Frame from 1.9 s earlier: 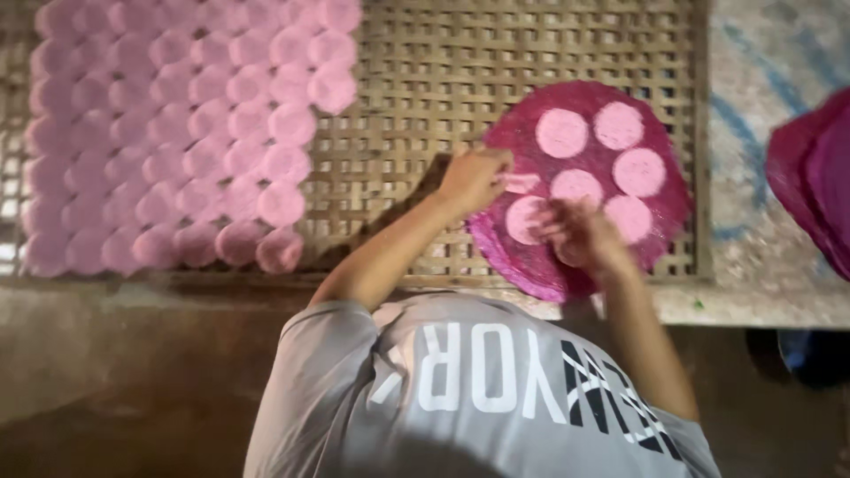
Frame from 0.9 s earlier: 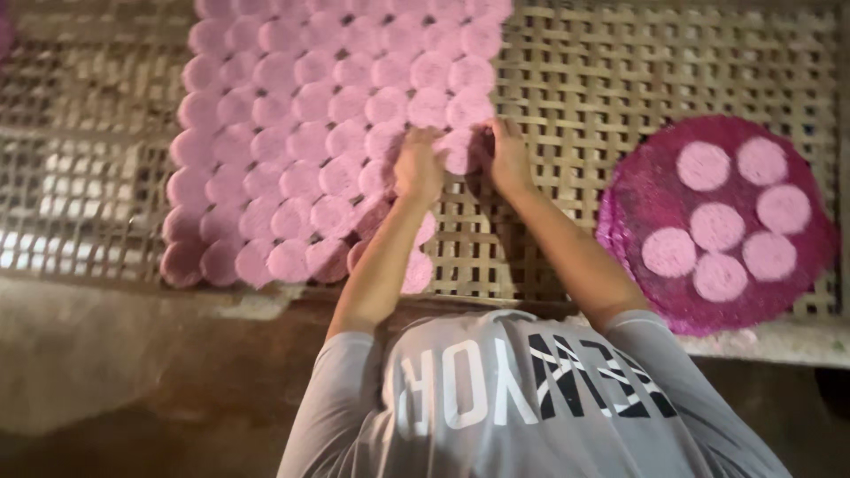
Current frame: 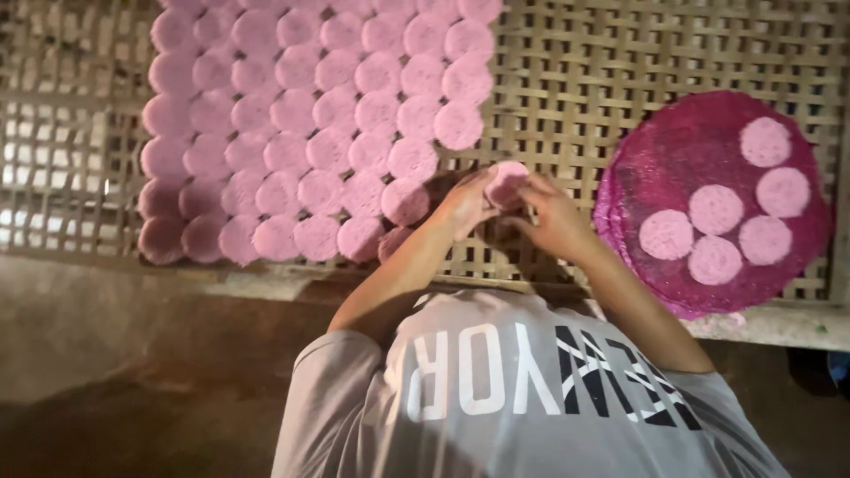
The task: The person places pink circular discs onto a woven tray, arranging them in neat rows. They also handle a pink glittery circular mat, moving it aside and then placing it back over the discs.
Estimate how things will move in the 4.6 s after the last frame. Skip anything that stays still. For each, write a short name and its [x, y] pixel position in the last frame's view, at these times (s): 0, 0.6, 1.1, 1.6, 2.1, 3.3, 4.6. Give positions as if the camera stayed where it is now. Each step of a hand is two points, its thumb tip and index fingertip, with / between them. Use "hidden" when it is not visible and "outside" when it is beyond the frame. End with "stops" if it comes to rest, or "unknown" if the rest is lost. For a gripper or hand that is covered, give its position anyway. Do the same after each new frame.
pink disc: [506, 185] [445, 177] [464, 165] stops
pink disc: [665, 235] [665, 235] [665, 214] [484, 220] [446, 212] [459, 209] [459, 209]
pink disc: [715, 260] [715, 260] [715, 260] [715, 260] [715, 260] [518, 254] [469, 255]
left hand: [487, 171]/[503, 174] [432, 177]/[425, 151] [478, 186]/[476, 163] [471, 211]/[482, 204] [436, 212]/[430, 188] [425, 191]/[422, 171] [441, 205]/[437, 186]
right hand: [521, 206]/[527, 185] [465, 170]/[471, 146] [665, 218]/[665, 191] [508, 238]/[503, 220] [460, 205]/[464, 182] [535, 257]/[535, 241] [636, 170]/[649, 156]

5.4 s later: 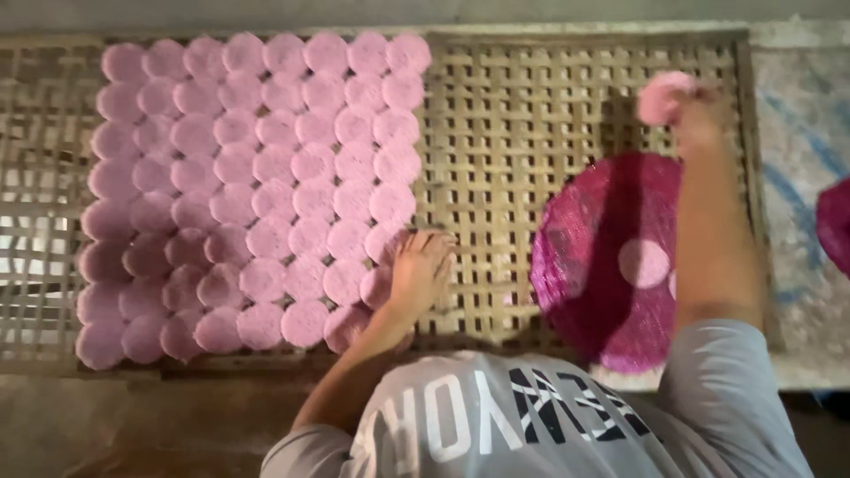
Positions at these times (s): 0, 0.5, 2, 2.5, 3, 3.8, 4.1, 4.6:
pink disc: [667, 98] [445, 57] [454, 49] stops
pink disc: [695, 232] [695, 232] [779, 203] [448, 111] [434, 95] [452, 85] stops
pink disc: [693, 286] [693, 286] [693, 286] [693, 286] [693, 286] [693, 286] [730, 257] [770, 274]
pink disc: [644, 263] [644, 263] [644, 263] [644, 263] [644, 263] [644, 263] [644, 263] [676, 249]
left hand: [449, 258]/[452, 240] [452, 233]/[453, 217] [471, 258]/[471, 240] [449, 235]/[450, 218] [440, 221]/[440, 203] [460, 217]/[463, 199] [533, 239]/[538, 222] [660, 246]/[671, 217]
right hand: [659, 87]/[661, 89] [457, 58]/[456, 41] [773, 173]/[779, 175] [458, 109]/[460, 87] [447, 58]/[453, 33] [542, 119]/[555, 90] [706, 241]/[730, 226] [767, 275]/[769, 271]

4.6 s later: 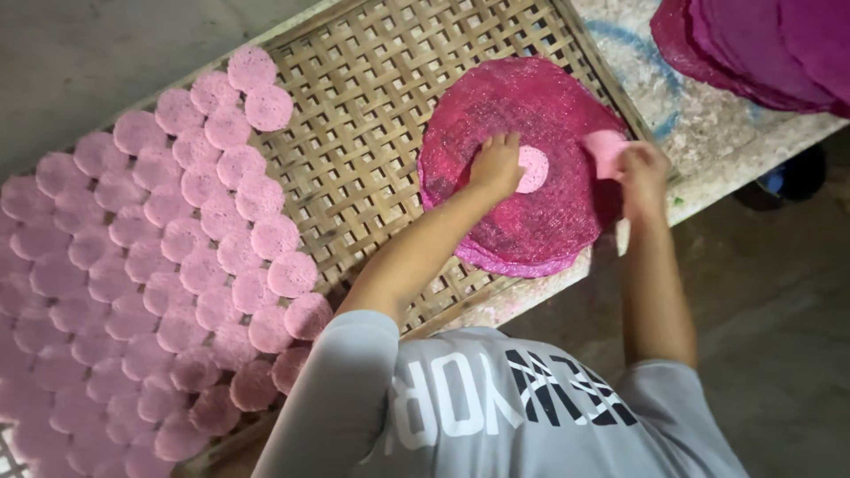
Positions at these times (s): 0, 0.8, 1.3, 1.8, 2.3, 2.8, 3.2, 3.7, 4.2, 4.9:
pink disc: [606, 153] [261, 186] [193, 212] [170, 208] stops
pink disc: [529, 169] [287, 287] [275, 283] [267, 281] [236, 231] [259, 213] [212, 229] stops
dark magenta glittery round mat: [525, 162] [525, 162] [525, 162] [525, 162] [525, 162] [525, 162] [525, 162] [476, 177] [666, 27] [590, 114]
pink disc: hidden hidden hidden hidden hidden hidden hidden hidden [411, 201] [431, 220]
left hand: [523, 170]/[519, 141] [303, 281]/[288, 266] [298, 277]/[288, 271] [301, 274]/[290, 268] [277, 239]/[263, 220] [270, 249]/[260, 232] [282, 256]/[276, 241] [362, 260]/[355, 245] [389, 228]/[386, 211] [423, 239]/[411, 226]
right hand: [622, 150]/[623, 145] [302, 164]/[293, 146] [270, 166]/[259, 147] [262, 131]/[255, 130] [282, 179]/[288, 200] [304, 195]/[280, 171] [374, 156]/[376, 119] [552, 153]/[562, 146] [683, 19]/[680, 19] [455, 204]/[442, 223]

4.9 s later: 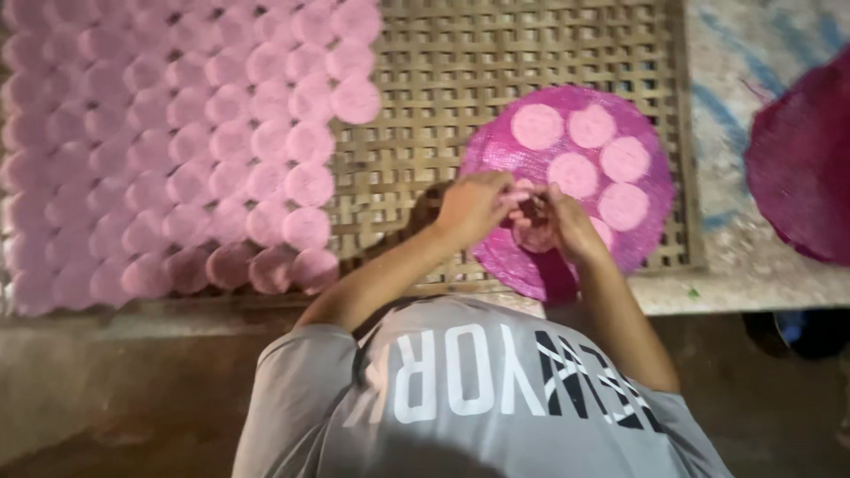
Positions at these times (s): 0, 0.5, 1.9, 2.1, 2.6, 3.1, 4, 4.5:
pink disc: [521, 194] [373, 142] [390, 78] stops
pink disc: [537, 126] [537, 126] [368, 184] [364, 182] [387, 115] stops
pink disc: [533, 234] [533, 234] [533, 234] [533, 234] [533, 234] [488, 192] [379, 194] [390, 175]
pink disc: [596, 235] [596, 235] [596, 235] [596, 235] [596, 235] [596, 235] [596, 235] [611, 190]
left hand: [510, 206]/[505, 190] [365, 147]/[360, 134] [376, 193]/[380, 182] [369, 194]/[362, 178] [363, 183]/[351, 156] [446, 207]/[460, 208] [373, 194]/[377, 169] [398, 184]/[402, 160]
right hand: [552, 190]/[527, 203] [394, 143]/[392, 123] [404, 181]/[404, 173] [400, 180]/[403, 170] [513, 183]/[521, 165] [502, 217]/[504, 206] [402, 192]/[408, 176] [617, 191]/[624, 173]

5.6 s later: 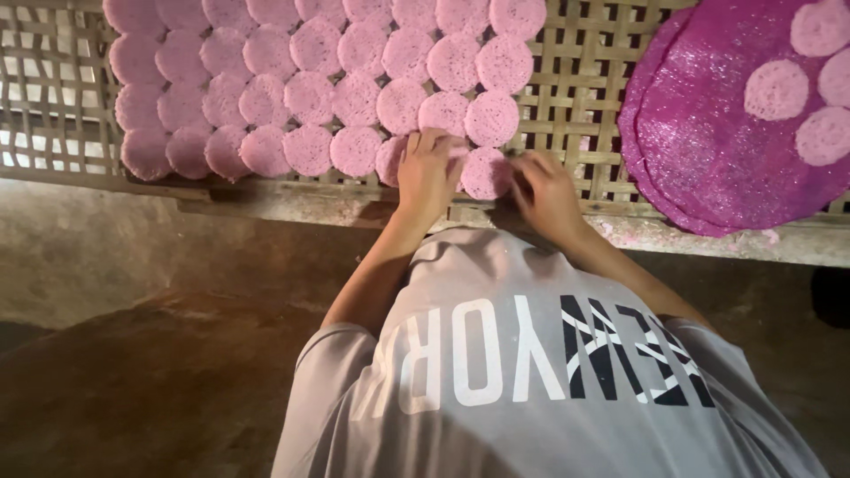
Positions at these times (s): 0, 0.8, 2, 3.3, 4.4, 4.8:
pink disc: [485, 173] [362, 119] stops
pink disc: [821, 28] [821, 28] outside outside outside outside
pink disc: [776, 90] [776, 90] [670, 54] outside outside outside
pink disc: [838, 77] [838, 77] [838, 77] hidden outside outside
left hand: [461, 158]/[460, 141] [488, 161]/[497, 137] [657, 70]/[658, 37] outside outside outside
right hand: [506, 186]/[505, 164] [597, 137]/[602, 123] outside outside [771, 1]/outside outside

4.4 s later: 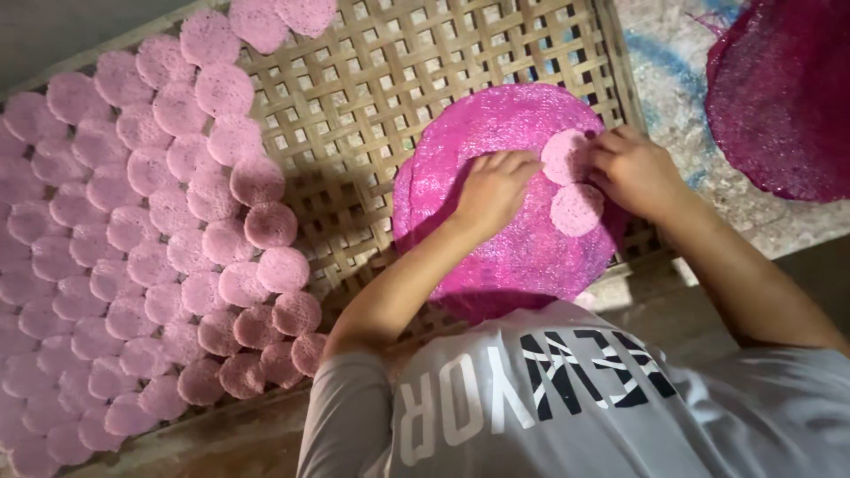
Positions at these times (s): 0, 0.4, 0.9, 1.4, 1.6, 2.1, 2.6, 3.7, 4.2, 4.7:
bright pink glittery round mat: [513, 199] [513, 199] [513, 199] [513, 199] [513, 199] [513, 199] [513, 199] [458, 185] [589, 56] [731, 68]
pink disc: [567, 157] [543, 120] [342, 32] [326, 2] stops
pink disc: [576, 208] [576, 208] [576, 208] [576, 208] [576, 208] [538, 187] [481, 92] [347, 6] stops
left hand: [525, 189]/[541, 163] [523, 128]/[524, 118] [320, 35]/[316, 21] [359, 55]/[360, 33] [485, 154]/[496, 127] [524, 190]/[533, 179] [459, 106]/[456, 91] [353, 144]/[346, 131] [377, 199]/[369, 182] [408, 144]/[397, 133]
right hand: [584, 171]/[574, 143] [557, 105]/[552, 98] [346, 20]/outside [420, 44]/[418, 18] [534, 120]/[538, 100] [553, 182]/[554, 171] [485, 85]/[488, 73] [443, 95]/[449, 49] [732, 36]/[728, 26] [758, 97]/[793, 82]

